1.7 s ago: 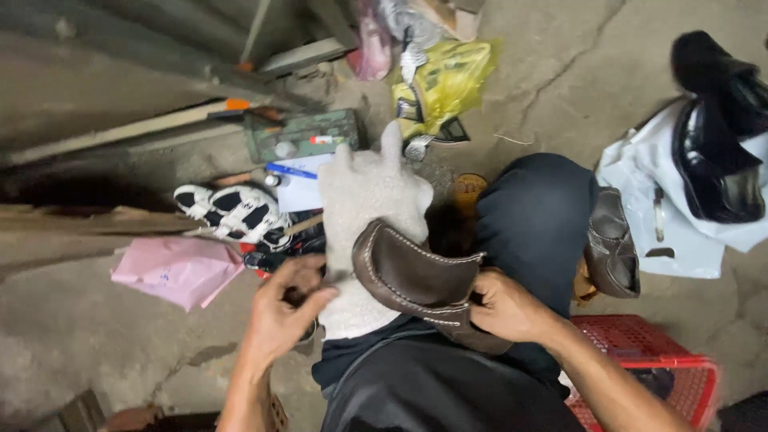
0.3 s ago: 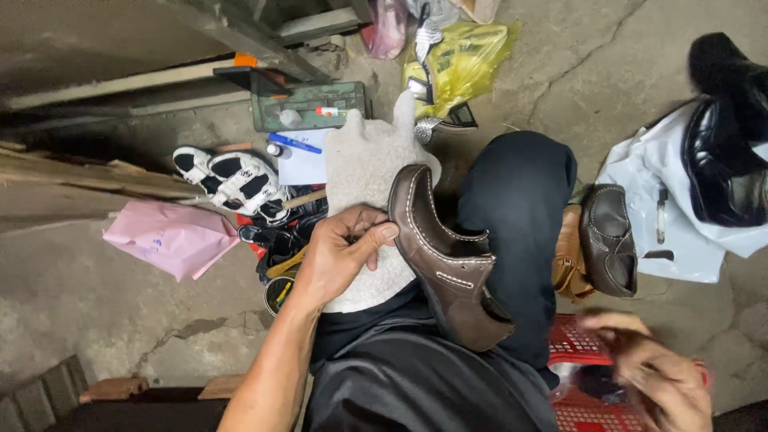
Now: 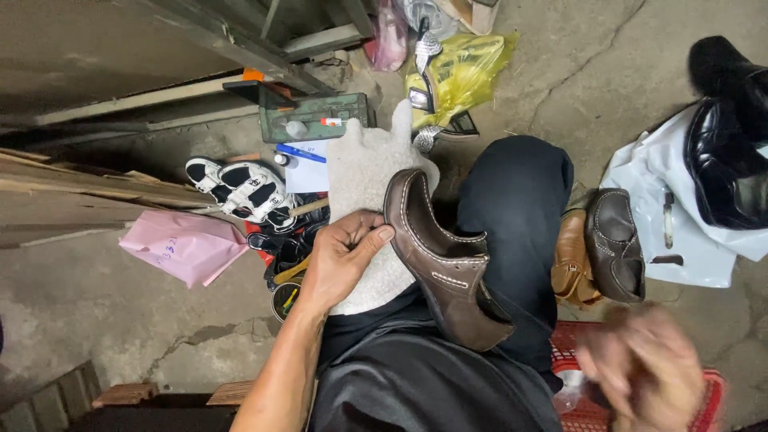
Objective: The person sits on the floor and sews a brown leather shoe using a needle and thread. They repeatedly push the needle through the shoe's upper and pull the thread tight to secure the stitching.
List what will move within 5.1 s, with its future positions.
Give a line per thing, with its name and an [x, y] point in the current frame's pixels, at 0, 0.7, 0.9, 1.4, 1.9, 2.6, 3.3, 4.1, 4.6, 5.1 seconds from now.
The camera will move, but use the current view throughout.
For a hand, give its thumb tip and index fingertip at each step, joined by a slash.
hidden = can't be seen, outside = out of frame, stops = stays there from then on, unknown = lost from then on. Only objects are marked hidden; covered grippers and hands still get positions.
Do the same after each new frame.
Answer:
brown leather shoe with white stitching: [444, 266] [459, 269] [467, 267] [502, 265] [533, 295] [537, 305] [464, 280] [402, 228] [422, 266] [424, 272]
stitching awl with wooden handle: hidden [402, 215] [412, 211] [425, 298] [383, 221] [603, 354] [394, 285] [342, 251] [321, 237] [331, 251]
left hand: [389, 231]/[385, 233] [412, 221]/[418, 217] [424, 219]/[423, 221] [450, 264]/[466, 243] [378, 246]/[380, 210] [471, 341]/[509, 320] [341, 312]/[377, 278] [349, 262]/[357, 259] [330, 269]/[332, 272] [337, 263]/[321, 248]
right hand: [627, 333]/[629, 344] [533, 345]/[542, 353] [540, 346]/[554, 365] [474, 271]/[500, 153] [573, 314]/[529, 182] [573, 332]/[521, 194] [417, 287]/[418, 175] [373, 246]/[364, 171] [462, 233]/[460, 210] [557, 314]/[554, 296]

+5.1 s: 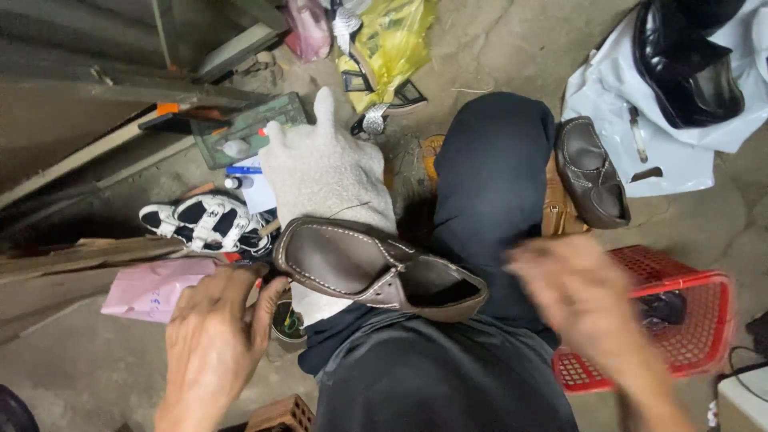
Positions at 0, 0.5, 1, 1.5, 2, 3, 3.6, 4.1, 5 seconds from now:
brown leather shoe with white stitching: [382, 270] [384, 277] [374, 284] [382, 282] [380, 281] [374, 285] [392, 269] [388, 261] [384, 242]
stitching awl with wooden handle: [262, 286] [290, 345] [290, 345] hidden hidden [241, 323] [224, 279] [243, 266] [243, 249]
left hand: [287, 288]/[268, 277] [394, 314]/[379, 319] [415, 307]/[386, 299] [361, 273]/[350, 302] [373, 270]/[365, 287] [288, 316]/[307, 306] [289, 290]/[297, 300] [293, 288]/[311, 278] [311, 261]/[299, 254]
right hand: [526, 276]/[519, 258] [438, 264]/[440, 259] [434, 264]/[436, 262] [457, 275]/[451, 264] [452, 309]/[438, 315] [407, 294]/[387, 284] [401, 256]/[381, 261] [404, 255]/[379, 258] [426, 255]/[421, 264]

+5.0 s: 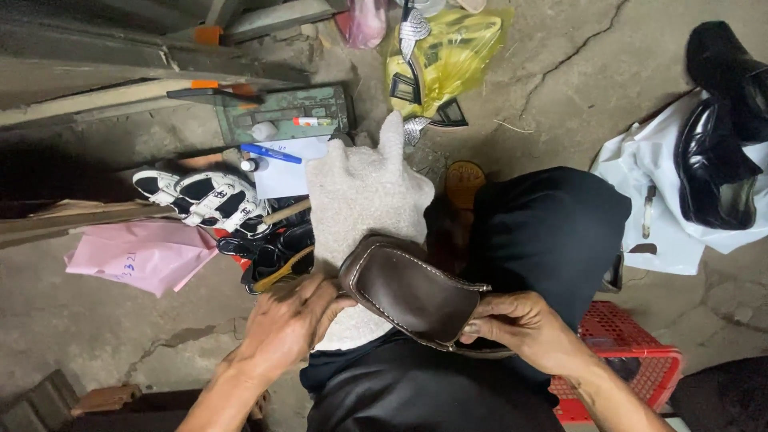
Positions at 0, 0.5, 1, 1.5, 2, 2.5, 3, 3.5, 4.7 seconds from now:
brown leather shoe with white stitching: [426, 298] [422, 295] [431, 292] [410, 330] [423, 343] [448, 330] [465, 320] [463, 337] [464, 292]
stitching awl with wooden handle: [310, 301] [308, 289] [311, 297] [270, 284] [324, 304] [306, 309] [288, 315] [286, 350] [342, 309]
thin dark sewing thread: hidden hidden [330, 222] [320, 293] [359, 281] [345, 301] [373, 276] [376, 303] [405, 285]
left hand: [352, 307]/[336, 293] [340, 302]/[286, 299] [352, 311]/[339, 251] [300, 277]/[303, 231] [352, 306]/[348, 278] [275, 315]/[254, 353] [305, 305]/[279, 347] [316, 326]/[323, 341] [376, 310]/[375, 317]
right hand: [470, 326]/[460, 331] [459, 320]/[460, 338] [468, 337]/[469, 337] [447, 345]/[453, 293] [380, 323]/[365, 237] [406, 299]/[398, 230] [505, 349]/[515, 282] [571, 385]/[552, 396] [458, 377]/[491, 354]

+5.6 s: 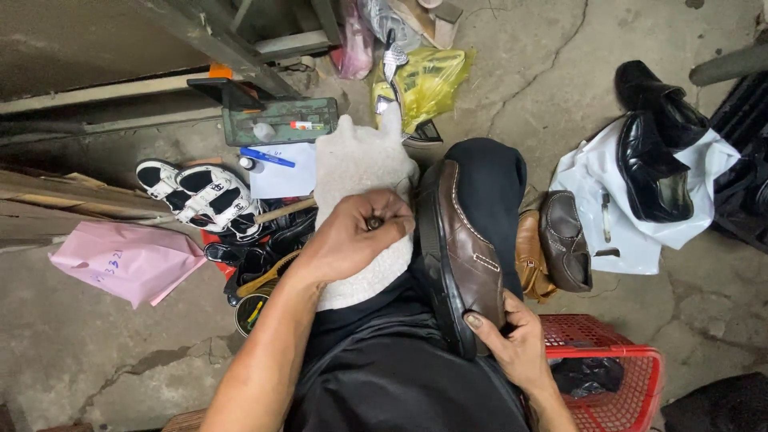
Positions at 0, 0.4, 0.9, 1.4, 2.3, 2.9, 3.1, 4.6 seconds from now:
brown leather shoe with white stitching: [462, 258] [465, 260] [464, 260] [453, 272] [449, 283] [440, 271] stops
stitching awl with wooden handle: [377, 221] [400, 209] [405, 205] [345, 257] [355, 249] [306, 222] [312, 222] [385, 198]
thin dark sewing thread: hidden hidden hidden [401, 201] [383, 229] [373, 200] [376, 198] hidden
left hand: [408, 221]/[401, 227] [411, 210]/[395, 221] [415, 205]/[397, 208] [379, 253]/[366, 256] [378, 249]/[377, 219] [337, 221]/[340, 230] [334, 210]/[334, 220] [393, 198]/[389, 208]
right hand: [472, 315]/[470, 295] [472, 318]/[473, 293] [474, 319]/[474, 294] [459, 333]/[463, 304] [459, 345]/[462, 319] [444, 316]/[448, 313] [480, 295]/[475, 277] [496, 321]/[519, 347]

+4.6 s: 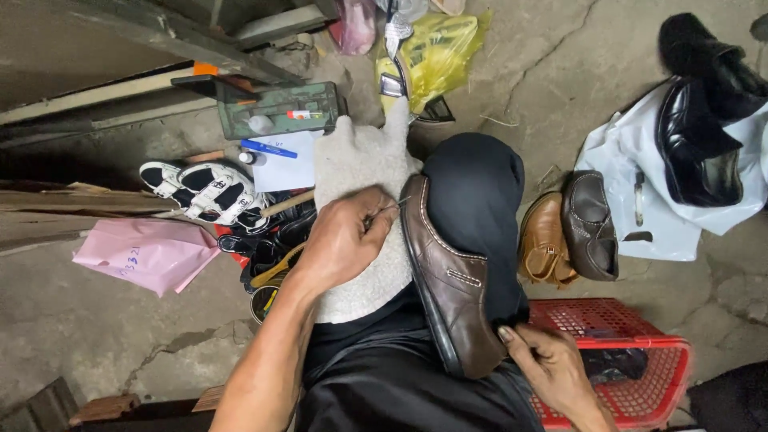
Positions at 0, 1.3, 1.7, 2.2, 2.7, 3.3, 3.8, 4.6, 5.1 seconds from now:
brown leather shoe with white stitching: [446, 278] [474, 280] [488, 337] [475, 343] [478, 341] [468, 335] [527, 365] [525, 344] [468, 293]
stitching awl with wooden handle: [382, 212] [275, 261] [486, 298] [532, 333] [538, 341] [538, 342] [496, 319] [491, 280] [392, 259]
left hand: [391, 213]/[387, 223] [314, 244]/[317, 231] [447, 335]/[466, 292] [482, 355]/[518, 328] [497, 364]/[524, 332] [495, 365]/[524, 334] [448, 345]/[488, 316] [434, 296]/[488, 283] [366, 288]/[385, 275]
right hand: [507, 333]/[531, 360] [518, 284]/[501, 284] [548, 329]/[542, 332] [519, 340]/[520, 348] [525, 344]/[514, 341] [511, 345]/[515, 341] outside/[518, 353] [530, 402]/[518, 370] [476, 350]/[464, 336]

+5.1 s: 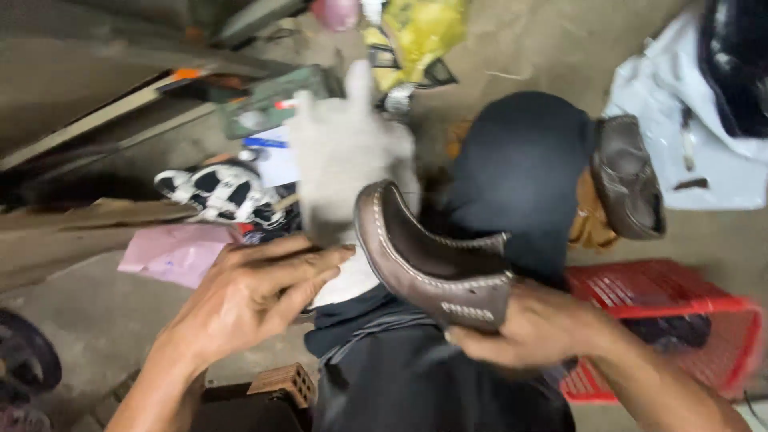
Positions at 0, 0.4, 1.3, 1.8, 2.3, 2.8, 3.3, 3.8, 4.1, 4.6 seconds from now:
brown leather shoe with white stitching: [444, 274] [405, 261] [394, 266] [394, 271] [390, 275] [388, 277] [392, 282] [388, 269] [393, 266] [370, 261]
stitching awl with wooden handle: [346, 248] [302, 261] [281, 261] [279, 273] [276, 286] [276, 286] [269, 285] [262, 285] [294, 283] [298, 280]
left hand: [319, 281]/[341, 265] [295, 281]/[316, 270] [286, 289]/[307, 267] [303, 286]/[291, 289] [414, 278]/[416, 291] [404, 285]/[425, 248] [363, 264]/[375, 227] [279, 286]/[276, 280] [301, 290]/[317, 276] [300, 280]/[321, 278]
right hand: [452, 335]/[443, 320] [407, 321]/[418, 316] [631, 267]/[636, 249] [473, 289]/[471, 276] [468, 295]/[481, 297] [467, 292]/[479, 294] [485, 342]/[486, 348] [430, 290]/[415, 285] [416, 273]/[409, 271] [394, 265]/[376, 262]

